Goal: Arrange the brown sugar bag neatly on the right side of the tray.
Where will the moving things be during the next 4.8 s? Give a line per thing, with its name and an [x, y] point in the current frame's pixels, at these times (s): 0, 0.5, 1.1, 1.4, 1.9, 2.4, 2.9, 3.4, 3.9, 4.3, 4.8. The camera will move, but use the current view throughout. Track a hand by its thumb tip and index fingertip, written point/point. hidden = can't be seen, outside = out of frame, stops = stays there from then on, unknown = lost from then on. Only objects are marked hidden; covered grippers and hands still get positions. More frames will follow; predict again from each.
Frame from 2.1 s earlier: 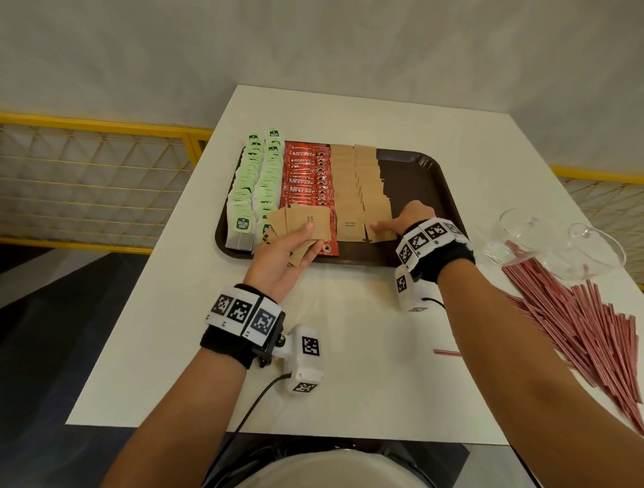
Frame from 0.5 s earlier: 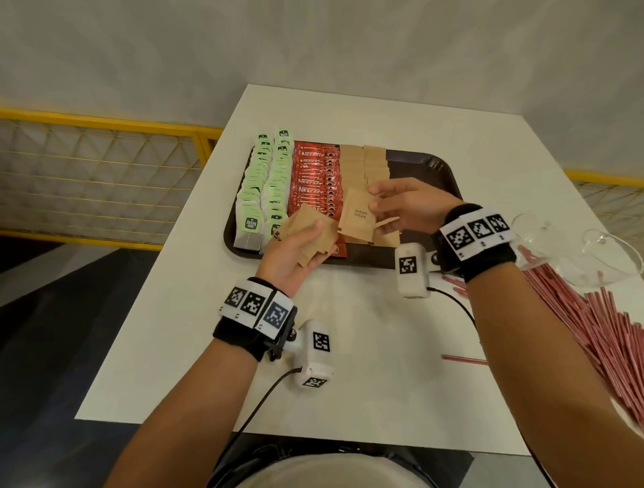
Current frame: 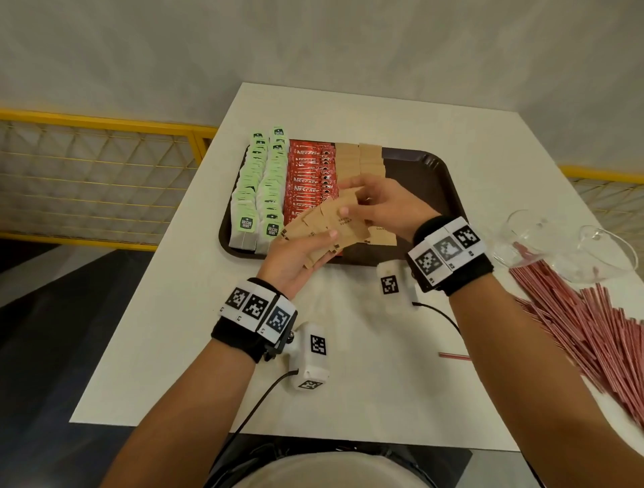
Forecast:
stack of brown sugar packets: [317, 225] [303, 234] [311, 235] [314, 229] [328, 223] [321, 229] [336, 249] [323, 232] [324, 231] [314, 232] [323, 231]
brown sugar packet: [349, 216] [372, 230] [388, 232] [385, 234] hidden hidden hidden hidden hidden hidden hidden
brown sugar packet: hidden hidden hidden hidden hidden [359, 234] [368, 209] [364, 217] [369, 214] [373, 240] [404, 232]
left hand: [335, 232]/[329, 211] [315, 221]/[315, 213] [320, 232]/[321, 216] [328, 231]/[329, 219] [335, 212]/[341, 208] [336, 217]/[339, 208] [354, 247]/[350, 237] [333, 220]/[332, 213] [335, 216]/[336, 208] [324, 223]/[322, 213] [331, 231]/[326, 214]
right hand: [340, 213]/[335, 194] [362, 234]/[375, 224] [389, 232]/[391, 221] [384, 239]/[397, 227] [341, 233]/[349, 225] [356, 234]/[345, 225] [363, 210]/[358, 197] [358, 216]/[355, 199] [362, 223]/[364, 204] [369, 244]/[378, 224] [401, 231]/[402, 216]

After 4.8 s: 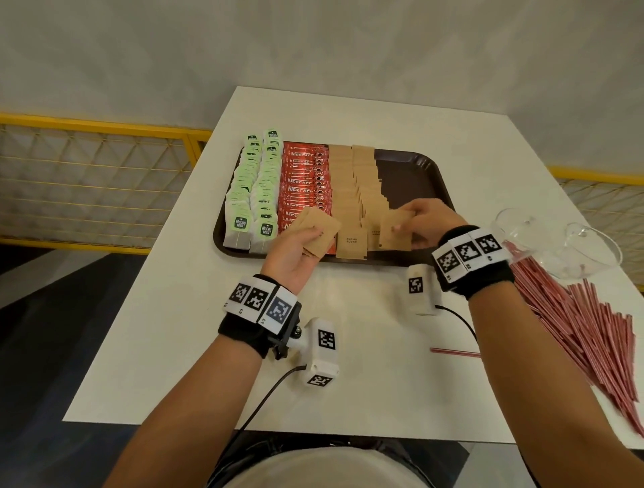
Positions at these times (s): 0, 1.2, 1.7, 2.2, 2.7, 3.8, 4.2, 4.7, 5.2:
stack of brown sugar packets: [316, 229] [348, 214] [373, 223] [393, 227] [400, 225] [407, 235] [404, 236] [392, 240] [392, 242]
brown sugar packet: [395, 230] [382, 253] [382, 253] [382, 253] [382, 253] hidden hidden hidden hidden
left hand: [324, 229]/[319, 213] [325, 214]/[336, 206] [343, 235]/[331, 207] [371, 283]/[350, 250] [361, 236]/[379, 222] [338, 243]/[368, 222] [344, 234]/[351, 230] [354, 223]/[359, 222] [364, 243]/[357, 219]
right hand: [393, 230]/[394, 215] [359, 215]/[352, 209] [373, 226]/[368, 220] [393, 222]/[386, 217] [398, 221]/[398, 218] [403, 230]/[401, 225] [402, 232]/[399, 227] [394, 241]/[396, 232] [393, 241]/[399, 228]

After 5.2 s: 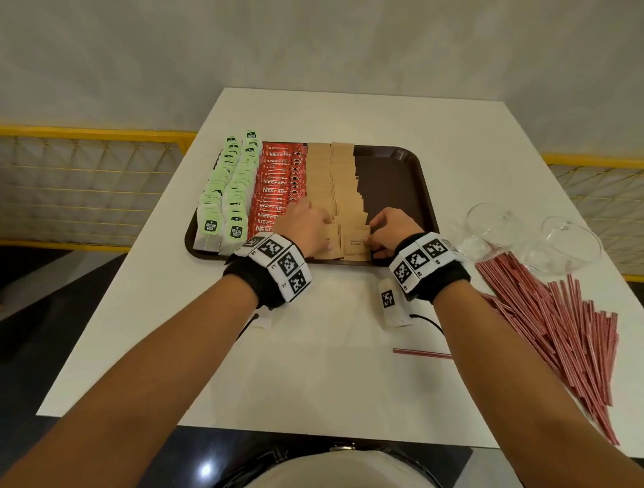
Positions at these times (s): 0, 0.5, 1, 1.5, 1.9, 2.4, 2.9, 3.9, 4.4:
left hand: [332, 243]/[328, 219] [317, 252]/[327, 226] [353, 246]/[342, 216] [351, 230]/[343, 200] [347, 202]/[336, 182] [348, 199]/[335, 178] [352, 207]/[336, 187] [191, 233]/[187, 220] [197, 180]/[199, 181]
right hand: [365, 240]/[370, 227] [361, 241]/[366, 232] [359, 220]/[364, 203] [362, 194]/[365, 181] [367, 183]/[367, 168] [364, 183]/[367, 166] [358, 175]/[358, 178] [343, 216]/[363, 201] [353, 159]/[359, 163]

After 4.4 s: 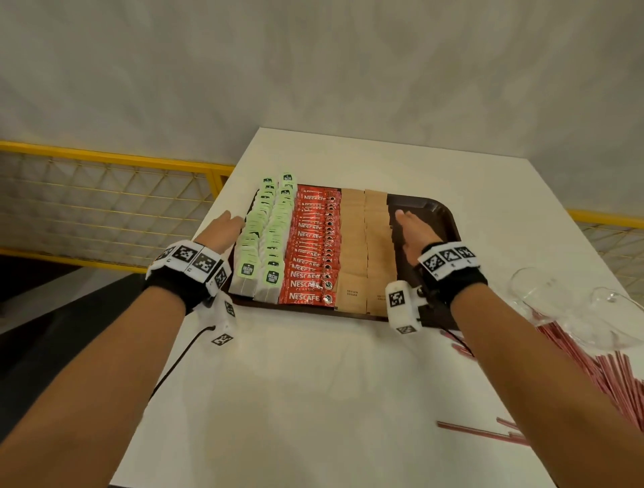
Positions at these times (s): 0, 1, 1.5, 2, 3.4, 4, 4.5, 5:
left hand: [238, 222]/[237, 221] [263, 190]/[255, 197] [242, 181]/[238, 184] [247, 218]/[261, 218] [245, 184]/[268, 194] [250, 162]/[276, 174] unknown
right hand: [393, 211]/[395, 213] [378, 194]/[382, 200] [361, 177]/[367, 172] [275, 227]/[271, 233] [278, 183]/[284, 200] [291, 169]/[293, 186] [289, 159]/[294, 181] [289, 150]/[295, 169]

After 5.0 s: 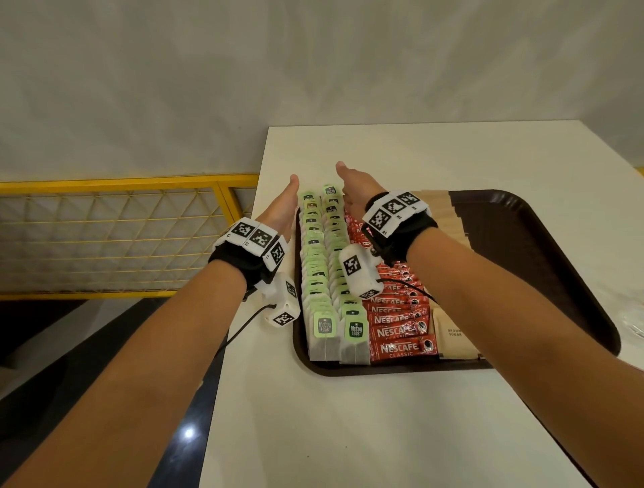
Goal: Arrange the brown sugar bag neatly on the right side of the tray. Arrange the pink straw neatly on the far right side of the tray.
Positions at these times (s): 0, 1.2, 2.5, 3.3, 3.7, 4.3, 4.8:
left hand: [298, 177]/[311, 194] [306, 258]/[322, 260] outside outside outside outside outside
right hand: [335, 164]/[339, 183] [356, 275]/[340, 271] outside outside outside outside outside

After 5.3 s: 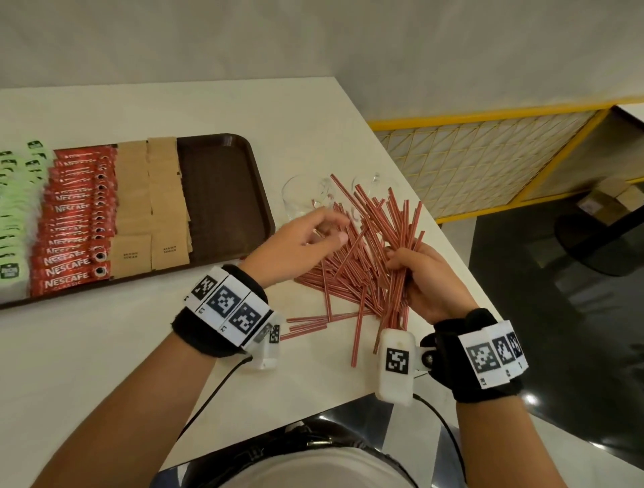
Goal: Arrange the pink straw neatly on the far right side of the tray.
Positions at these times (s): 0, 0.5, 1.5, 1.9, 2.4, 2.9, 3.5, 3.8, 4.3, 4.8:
bundle of pink straws: [394, 257] [297, 232] [155, 262] [170, 269] [174, 205] [133, 234] [106, 153] [105, 169] [100, 185] [118, 188]
left hand: [348, 233]/[358, 222] [258, 140]/[264, 135] [128, 180]/[128, 163] [94, 197]/[84, 175] [118, 211]/[108, 205] outside/[46, 135] [110, 218]/[147, 228] [99, 212]/[129, 200] [100, 212]/[128, 200] [116, 212]/[146, 202]
right hand: [385, 262]/[372, 242] [285, 237]/[274, 226] [119, 255]/[126, 266] [134, 261]/[138, 278] [146, 168]/[144, 192] [89, 238]/[117, 250] [32, 125]/[33, 120] [19, 156]/[10, 99] [15, 124]/[37, 32] [65, 130]/[63, 99]

